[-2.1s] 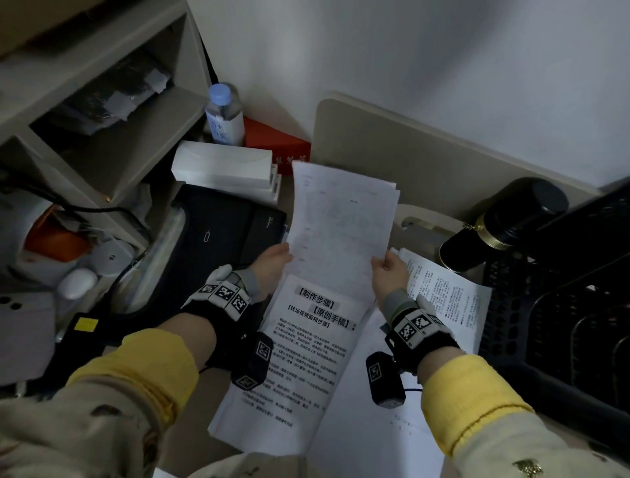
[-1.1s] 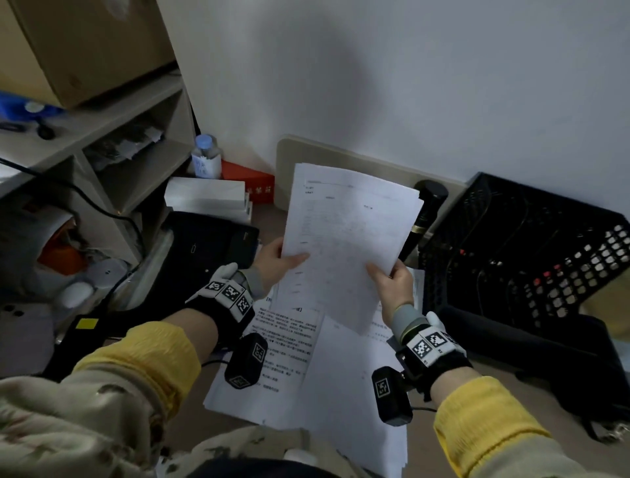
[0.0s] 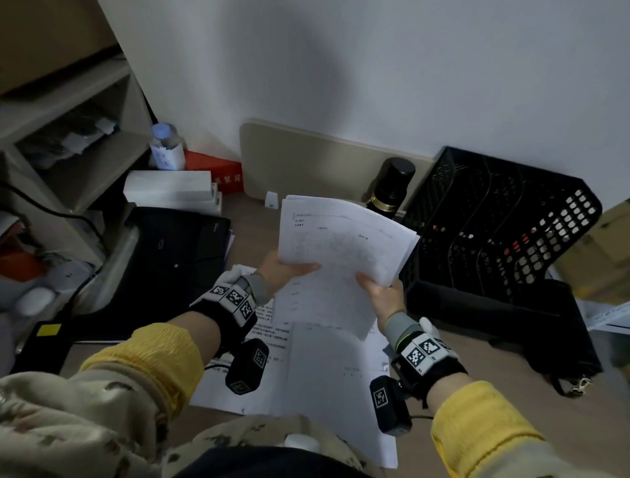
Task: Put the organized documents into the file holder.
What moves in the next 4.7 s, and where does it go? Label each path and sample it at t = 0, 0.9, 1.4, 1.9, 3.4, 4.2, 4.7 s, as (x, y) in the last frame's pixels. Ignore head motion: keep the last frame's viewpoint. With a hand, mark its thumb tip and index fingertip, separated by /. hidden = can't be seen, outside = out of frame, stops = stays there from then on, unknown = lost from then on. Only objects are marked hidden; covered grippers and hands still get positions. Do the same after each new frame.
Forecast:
paper stack with faint printed form: (338, 264) (331, 269) (332, 259) (389, 259) (452, 209) (443, 226) (443, 226)
paper stack with dense text columns: (379, 340) (379, 340) (379, 340) (379, 340) (379, 340) (379, 340) (357, 264)
left hand: (317, 267)/(315, 252) (307, 281)/(305, 267) (310, 261)/(307, 255) (349, 236)/(332, 221) (351, 249)/(342, 241) (335, 265)/(331, 255) (318, 265)/(313, 264)
right hand: (356, 275)/(363, 269) (347, 298)/(356, 293) (351, 287)/(357, 285) (400, 286)/(400, 296) (435, 237)/(442, 234) (401, 272)/(401, 269) (374, 288)/(384, 276)

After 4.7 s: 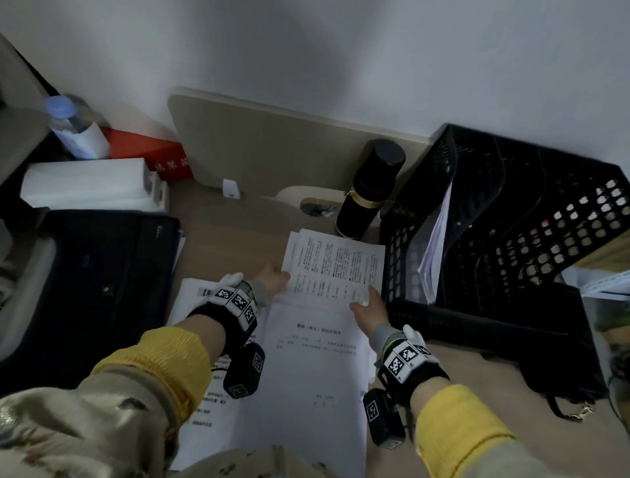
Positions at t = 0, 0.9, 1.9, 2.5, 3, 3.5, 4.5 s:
paper stack with dense text columns: (332, 276) (339, 260) (305, 342) (303, 360) (312, 341) (347, 367) outside
left hand: (286, 275)/(282, 271) (315, 253)/(314, 258) (279, 285)/(285, 273) (288, 310)/(293, 290) (289, 311)/(290, 294) (319, 315)/(324, 297) (427, 320)/(432, 296)
right hand: (353, 302)/(366, 283) (358, 293)/(367, 272) (371, 294)/(370, 285) (348, 325)/(353, 311) (345, 329)/(352, 314) (370, 350)/(374, 335) outside

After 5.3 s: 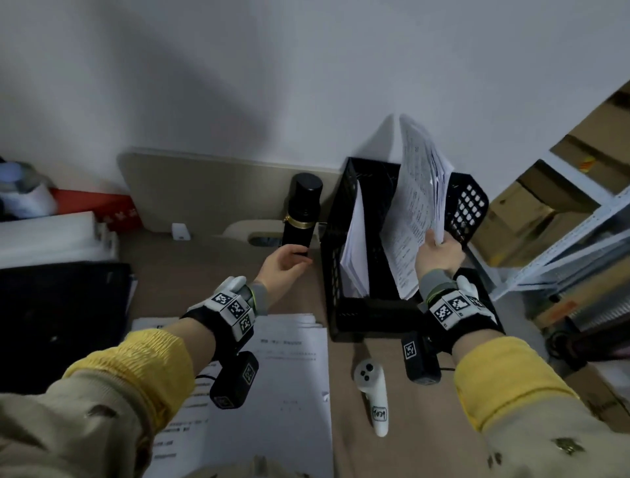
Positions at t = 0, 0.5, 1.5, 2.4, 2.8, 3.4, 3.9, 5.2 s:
paper stack with dense text columns: (415, 207) (390, 225) (381, 244) stops
paper stack with short title and few lines: (276, 394) (276, 394) (269, 405) (280, 289) (272, 304) (282, 305) (315, 310) (488, 251)
left hand: (303, 262)/(306, 250) (274, 278)/(275, 266) (233, 368)/(224, 370) (239, 277)/(243, 275) (240, 314)/(235, 298) (252, 306)/(248, 304) (288, 288)/(284, 290) (352, 301)/(351, 290)
right hand: (432, 231)/(424, 234) (377, 268)/(382, 254) (319, 391)/(325, 384) (309, 309)/(309, 293) (292, 323)/(295, 316) (299, 324)/(308, 319) (331, 338)/(334, 329) (509, 287)/(507, 283)

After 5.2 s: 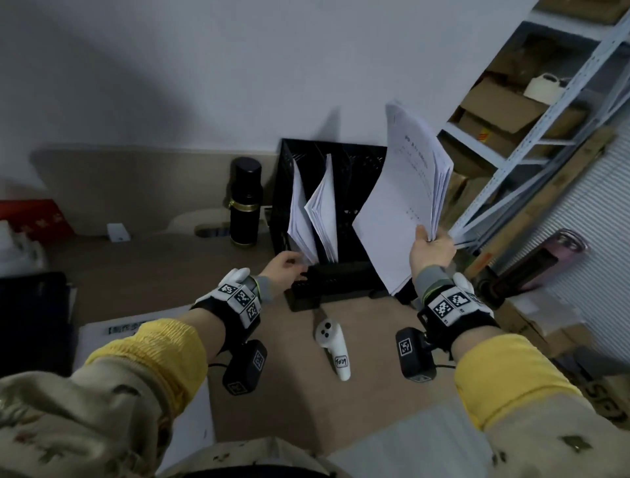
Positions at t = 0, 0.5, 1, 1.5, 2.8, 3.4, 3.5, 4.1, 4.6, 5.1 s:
paper stack with short title and few lines: (404, 202) (349, 182) (344, 197) (345, 205) stops
paper stack with bold bracketed headings: (157, 379) (157, 379) (157, 379) (157, 379) (167, 391) (179, 285) (180, 286) (200, 284) (204, 277) (205, 284)
left hand: (302, 266)/(300, 258) (229, 265)/(229, 260) (233, 270)/(234, 263) (198, 306)/(194, 296) (133, 354)/(124, 351) (158, 254)/(148, 242) (167, 259)/(157, 247) (186, 286)/(181, 277) (185, 289)/(184, 279) (186, 277)/(185, 271)
right hand: (422, 227)/(422, 226) (366, 208)/(360, 196) (343, 235)/(351, 218) (315, 255)/(314, 235) (197, 339)/(200, 337) (217, 250)/(220, 245) (217, 255)/(220, 248) (223, 286)/(227, 280) (227, 283)/(232, 279) (230, 285)/(236, 284)

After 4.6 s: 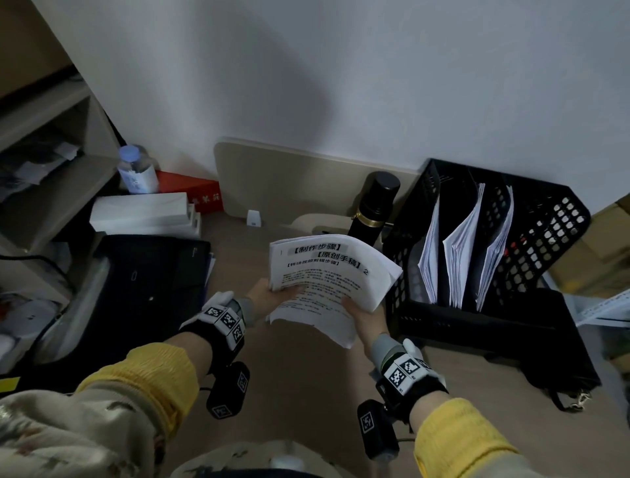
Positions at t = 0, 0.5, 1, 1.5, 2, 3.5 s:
paper stack with bold bracketed headings: (325, 288) (328, 295) (398, 312) (522, 352) outside (556, 231)
left hand: (301, 291)/(302, 280) (307, 282)/(306, 274) (375, 293)/(373, 295) (416, 310)/(418, 297) (437, 303)/(438, 290) (406, 286)/(410, 283)
right hand: (341, 298)/(346, 295) (346, 304)/(351, 303) (421, 334)/(422, 329) (553, 395)/(547, 387) outside (534, 273)/(531, 277)

